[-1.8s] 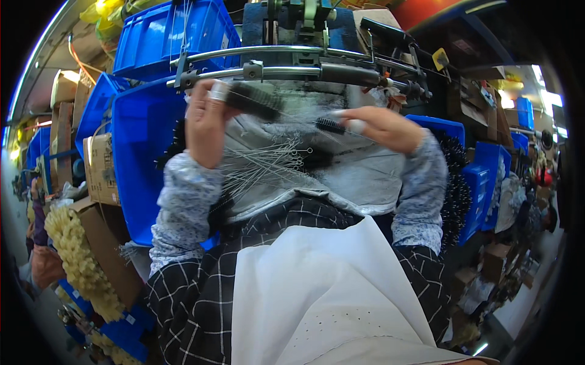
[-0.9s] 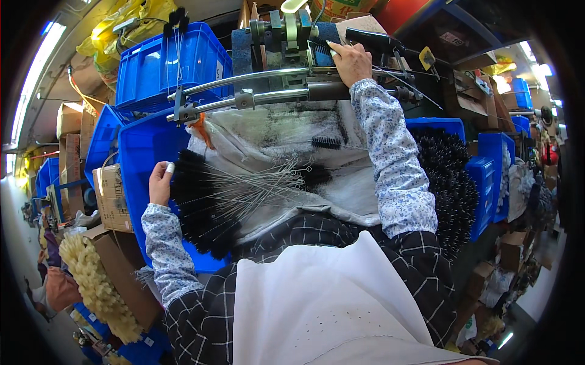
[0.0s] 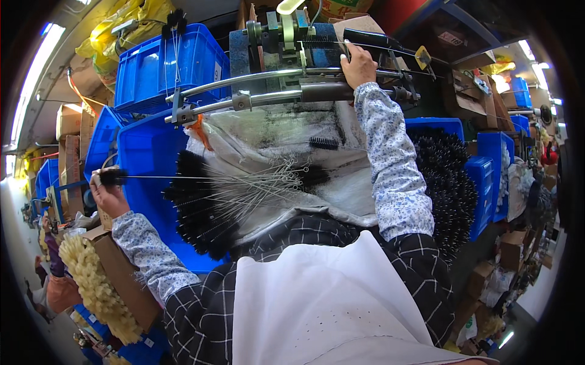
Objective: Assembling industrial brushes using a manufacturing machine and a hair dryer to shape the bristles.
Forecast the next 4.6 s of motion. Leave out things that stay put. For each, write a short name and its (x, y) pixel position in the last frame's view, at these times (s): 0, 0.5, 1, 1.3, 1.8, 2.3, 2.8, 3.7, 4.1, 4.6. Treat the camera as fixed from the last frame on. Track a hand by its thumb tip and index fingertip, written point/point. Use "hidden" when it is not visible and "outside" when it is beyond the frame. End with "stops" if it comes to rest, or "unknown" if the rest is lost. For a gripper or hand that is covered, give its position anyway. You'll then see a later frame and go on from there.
black wire-handled bottle brush: (346, 45) (323, 42) (308, 42) (338, 42) (353, 90) hidden hidden hidden hidden hidden
black wire-handled bottle brush: (133, 177) (102, 207) (146, 169) (139, 172) (195, 135) (344, 60) (341, 56) (337, 41) (322, 42) (305, 42)
black wire-handled bottle brush: hidden hidden hidden hidden hidden hidden hidden (132, 165) (132, 172) (159, 152)
metal sliding machine carriage: (326, 89) (304, 91) (287, 92) (322, 89) (327, 90) (327, 90) (327, 90) (324, 91) (306, 91) (287, 93)
left hand: (97, 180)/(94, 175) (66, 222)/(63, 208) (89, 172)/(90, 158) (91, 177)/(88, 163) (141, 126)/(145, 116) (173, 150)/(177, 149) (178, 152)/(180, 153) (93, 171)/(95, 164) (89, 175)/(91, 165) (107, 151)/(110, 141)
right hand: (343, 57)/(347, 43) (324, 56)/(327, 42) (311, 55)/(313, 43) (338, 54)/(341, 44) (383, 93)/(375, 85) (329, 67)/(328, 59) (332, 54)/(330, 47) (340, 56)/(344, 42) (325, 56)/(327, 42) (310, 54)/(311, 43)

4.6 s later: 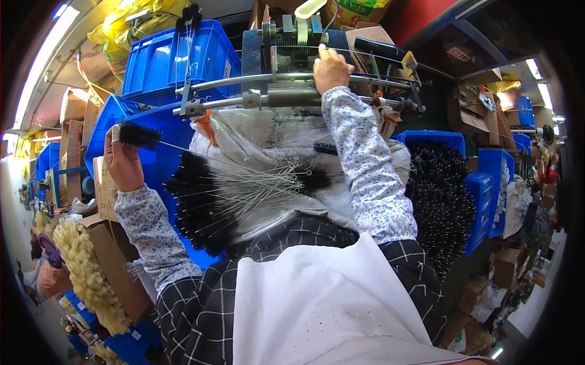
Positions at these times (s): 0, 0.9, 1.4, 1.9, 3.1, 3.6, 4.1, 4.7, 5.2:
black wire-handled bottle brush: (317, 47) (341, 144) hidden hidden hidden hidden hidden hidden hidden
black wire-handled bottle brush: (165, 142) (237, 120) (354, 65) (346, 57) (322, 46) (328, 48) (380, 50) hidden hidden
black wire-handled bottle brush: hidden hidden hidden (190, 189) (121, 186) (140, 172) (181, 135) (296, 132) (346, 59)
metal sliding machine carriage: (295, 96) (333, 95) (333, 95) (333, 95) (300, 95) (306, 95) (345, 92) (333, 95) (333, 95)
left hand: (112, 137)/(116, 127) (194, 101)/(202, 98) (167, 175)/(162, 172) (161, 179)/(164, 184) (77, 191)/(77, 180) (91, 171)/(93, 162) (123, 134)/(124, 122) (230, 139)/(236, 133) (171, 186)/(170, 190)
right hand: (321, 59)/(323, 49) (370, 123)/(360, 114) (343, 64)/(341, 54) (340, 57)/(331, 47) (325, 59)/(326, 48) (330, 59)/(332, 49) (376, 53)/(375, 48) (300, 124)/(297, 123) (338, 60)/(337, 51)

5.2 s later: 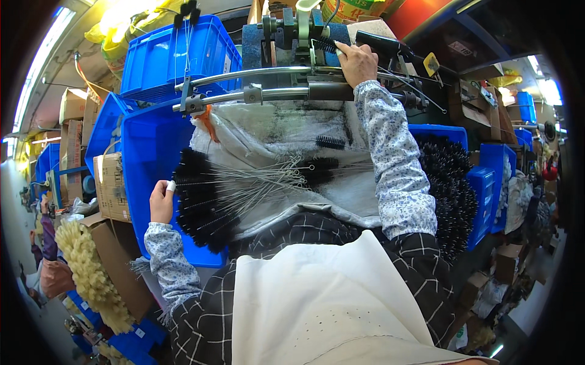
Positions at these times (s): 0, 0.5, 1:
black wire-handled bottle brush: (348, 53) (348, 42) (344, 41)
black wire-handled bottle brush: (206, 183) (145, 179) (139, 178)
left hand: (172, 183)/(171, 188) (97, 182)/(100, 174) (83, 184)/(84, 174)
right hand: (340, 53)/(338, 45) (345, 47)/(332, 37) (346, 56)/(352, 43)

